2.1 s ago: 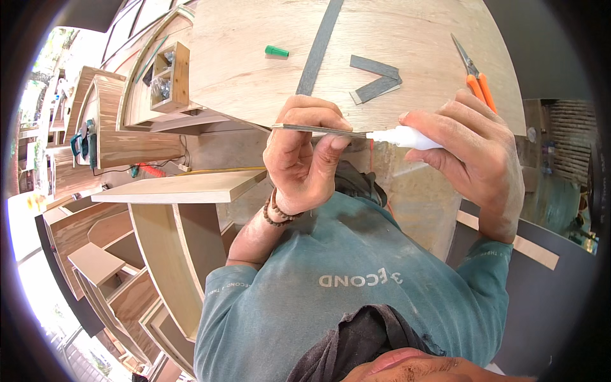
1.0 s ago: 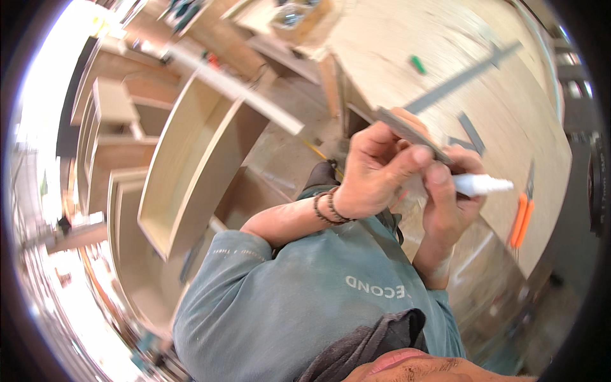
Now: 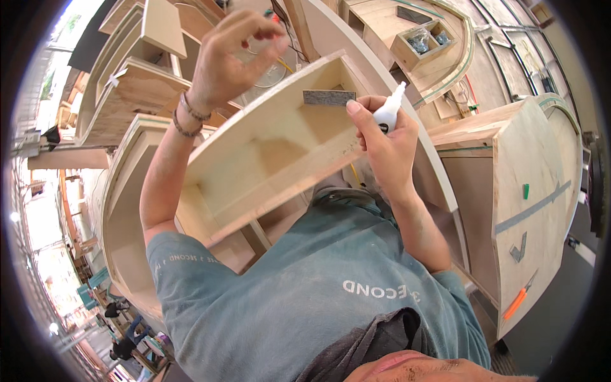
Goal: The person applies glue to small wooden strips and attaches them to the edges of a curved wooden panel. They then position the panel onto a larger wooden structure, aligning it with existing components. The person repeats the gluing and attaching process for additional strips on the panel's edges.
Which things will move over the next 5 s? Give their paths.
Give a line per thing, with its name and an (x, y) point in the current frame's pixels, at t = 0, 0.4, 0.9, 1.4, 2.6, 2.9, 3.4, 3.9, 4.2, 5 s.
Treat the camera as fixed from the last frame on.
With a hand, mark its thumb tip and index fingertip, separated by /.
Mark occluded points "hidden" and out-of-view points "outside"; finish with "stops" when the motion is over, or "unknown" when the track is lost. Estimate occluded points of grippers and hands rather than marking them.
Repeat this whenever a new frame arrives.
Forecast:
white glue bottle: (388, 113) (366, 78) (361, 76) (354, 82) (355, 88) (356, 88) (352, 84) (352, 79) (353, 77) (315, 95)
short gray wooden strip: (329, 97) (326, 76) (338, 65) (336, 63) (338, 63) (338, 63) (333, 63) (337, 58) (338, 57) (331, 62)
left hand: (280, 43)/(279, 33) (301, 84)/(306, 70) (316, 75)/(317, 69) (320, 74)/(322, 66) (324, 74)/(328, 63) (325, 73)/(328, 63) (312, 71)/(323, 61) (314, 67)/(321, 62) (315, 64)/(322, 61) (309, 60)/(322, 59)
right hand: (351, 104)/(354, 106) (339, 74)/(343, 79) (341, 65)/(349, 64) (336, 72)/(342, 66) (344, 89)/(355, 82) (344, 90)/(355, 82) (344, 90)/(362, 83) (346, 83)/(359, 76) (346, 78)/(358, 73) (311, 100)/(319, 101)

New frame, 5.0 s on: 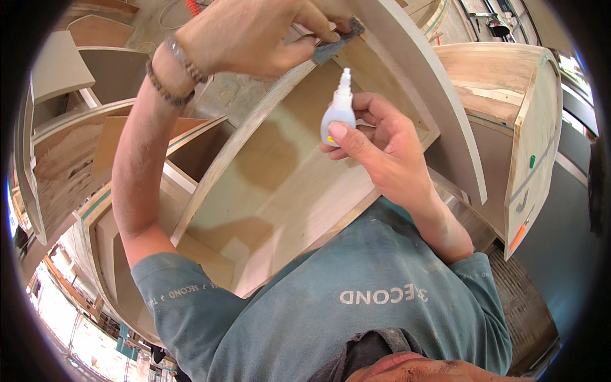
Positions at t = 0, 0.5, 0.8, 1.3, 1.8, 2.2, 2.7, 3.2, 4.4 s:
white glue bottle: (339, 114) (303, 114) (301, 110) (299, 110) (412, 155) (563, 199) (533, 197) (537, 201) (537, 201)
short gray wooden strip: (338, 41) (341, 43) (338, 45) (341, 44) (339, 42) (340, 30) (313, 34) (447, 111) (447, 111)
pair of short gray wooden strips: (521, 202) (521, 202) (521, 202) (521, 202) (521, 202) (521, 202) (521, 202) (518, 198) (504, 225)
left hand: (307, 47)/(328, 42) (313, 48)/(326, 41) (315, 52)/(324, 46) (315, 42)/(325, 40) (316, 49)/(320, 46) (299, 53)/(319, 38) (273, 54)/(301, 26) (441, 161)/(471, 139) (507, 234)/(508, 218)
right hand: (335, 123)/(332, 110) (299, 117)/(304, 117) (298, 110)/(303, 115) (297, 106)/(300, 114) (388, 171)/(401, 127) (556, 196)/(566, 192) (532, 196)/(533, 195) (509, 213)/(519, 204) (496, 241)/(509, 236)

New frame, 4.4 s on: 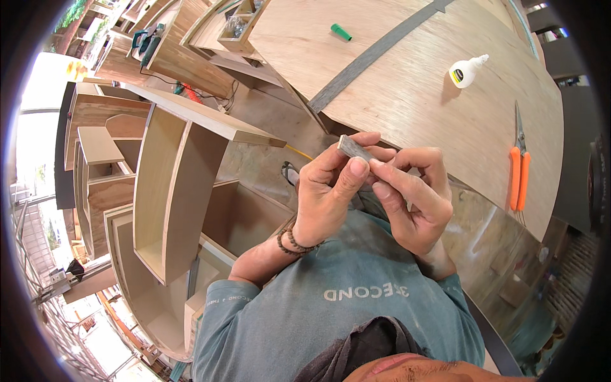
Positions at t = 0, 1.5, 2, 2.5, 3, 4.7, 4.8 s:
pair of short gray wooden strips: (358, 151) (355, 160) (360, 148) (350, 136) (357, 142) (376, 154) (376, 154)
left hand: (358, 159)/(373, 136) (348, 167)/(355, 129) (358, 148)/(344, 109) (337, 125)/(334, 98) (342, 127)/(330, 97) (394, 156)/(395, 143) (394, 157)/(395, 144)
right hand: (370, 190)/(373, 163) (373, 187)/(374, 164) (377, 174)/(376, 154) (371, 165)/(378, 156) (373, 162)/(381, 155) (387, 167)/(395, 140) (388, 168)/(395, 141)

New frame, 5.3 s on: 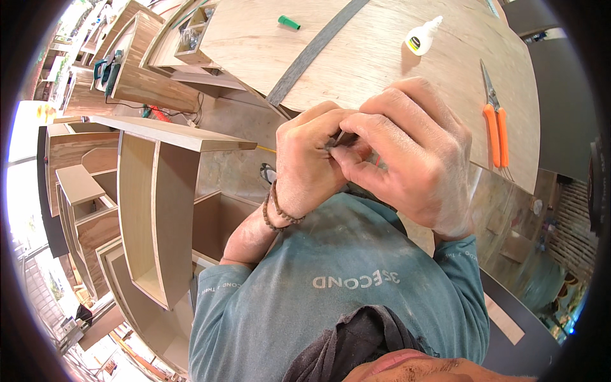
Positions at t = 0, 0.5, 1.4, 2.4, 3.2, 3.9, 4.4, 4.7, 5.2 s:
white glue bottle: (421, 37) (421, 37) (432, 129) (422, 127) (416, 80) stops
pair of short gray wooden strips: (341, 139) (336, 135) (348, 145) (347, 149) (330, 117) (354, 134) (362, 144) (366, 144) (361, 137)
left hand: (363, 138)/(364, 121) (341, 138)/(342, 118) (358, 144)/(355, 123) (352, 145)/(353, 127) (333, 111)/(341, 112) (349, 132)/(344, 108) (332, 150)/(325, 129) (328, 146)/(328, 129) (353, 152)/(347, 123)
right hand: (359, 151)/(357, 125) (420, 60)/(446, 40) (443, 143)/(447, 117) (448, 141)/(446, 114) (420, 110)/(442, 87) (400, 144)/(401, 132) (401, 155)/(407, 148) (404, 157)/(412, 147) (372, 153)/(381, 138)

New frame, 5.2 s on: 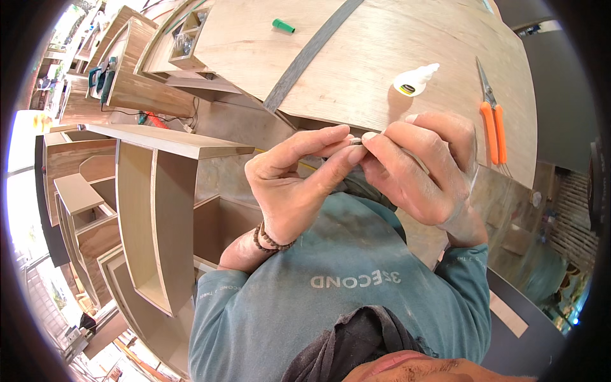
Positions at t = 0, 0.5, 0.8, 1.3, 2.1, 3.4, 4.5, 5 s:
white glue bottle: (412, 81) (412, 81) (412, 81) (425, 90) (400, 128) (401, 78) (242, 152) (186, 199)
pair of short gray wooden strips: (359, 141) (365, 141) (378, 137) (364, 127) (362, 128) (137, 168) (145, 171) (150, 167)
left hand: (352, 156)/(344, 127) (354, 158)/(349, 132) (346, 149)/(324, 135) (333, 147)/(294, 159) (337, 151)/(299, 166) (136, 193)/(127, 228) (149, 191)/(144, 203) (150, 188)/(140, 204)
right hand: (371, 157)/(379, 142) (377, 161)/(378, 143) (403, 144)/(420, 115) (414, 106)/(422, 84) (427, 138)/(410, 111) (399, 88)/(404, 73) (248, 165)/(260, 134) (194, 205)/(191, 191)

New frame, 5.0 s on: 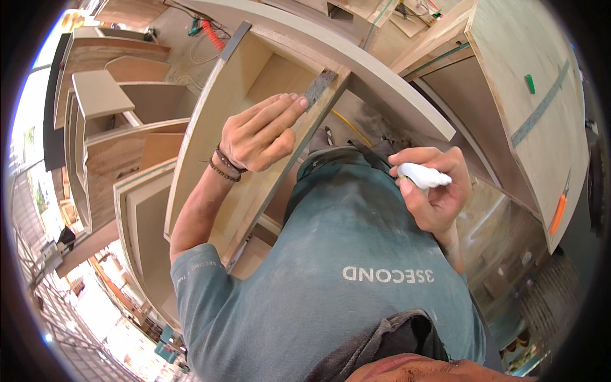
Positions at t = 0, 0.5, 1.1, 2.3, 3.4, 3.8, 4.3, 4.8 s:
white glue bottle: (421, 176) (386, 141) (358, 118) (350, 116) (352, 116) (351, 115) (365, 110) (369, 115)
pair of short gray wooden strips: (318, 90) (322, 87) (329, 90) (328, 89) (329, 89) (329, 91) stops
left hand: (295, 117)/(275, 135) (294, 122)/(281, 128) (300, 127)/(292, 128) (305, 126)/(293, 126) (299, 126)/(301, 120) (296, 105)/(323, 89) (302, 101)/(326, 92) (314, 129)/(323, 97)
right hand: (404, 179)/(425, 167) (370, 149)/(377, 123) (347, 127)/(349, 101) (340, 126)/(344, 106) (340, 125)/(344, 103) (342, 124)/(344, 103) (358, 125)/(371, 104) (362, 130)/(377, 110)

